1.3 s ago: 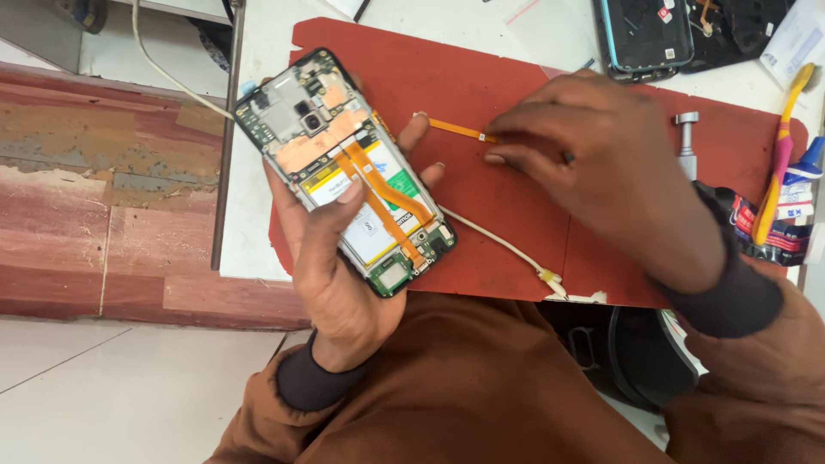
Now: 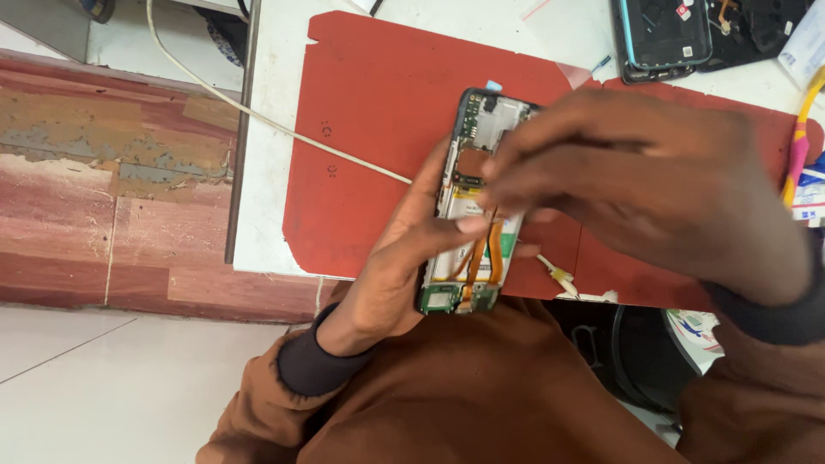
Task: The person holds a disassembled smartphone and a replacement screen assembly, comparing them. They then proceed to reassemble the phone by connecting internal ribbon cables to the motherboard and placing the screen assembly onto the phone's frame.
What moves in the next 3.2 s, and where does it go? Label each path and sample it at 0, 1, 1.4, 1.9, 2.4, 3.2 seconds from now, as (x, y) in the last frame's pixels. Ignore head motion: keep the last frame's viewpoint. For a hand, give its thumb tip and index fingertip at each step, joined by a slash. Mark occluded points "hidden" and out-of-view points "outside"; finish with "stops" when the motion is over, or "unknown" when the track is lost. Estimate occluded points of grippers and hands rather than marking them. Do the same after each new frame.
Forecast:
left hand: (470, 218)/(475, 125) (468, 218)/(449, 113) (470, 233)/(444, 115) (469, 232)/(445, 116) (459, 224)/(446, 121) (456, 215)/(449, 126)
right hand: (528, 200)/(503, 187) (475, 169)/(469, 64) (471, 168)/(468, 69) (465, 173)/(470, 64) (464, 173)/(468, 64) (458, 171)/(466, 70)

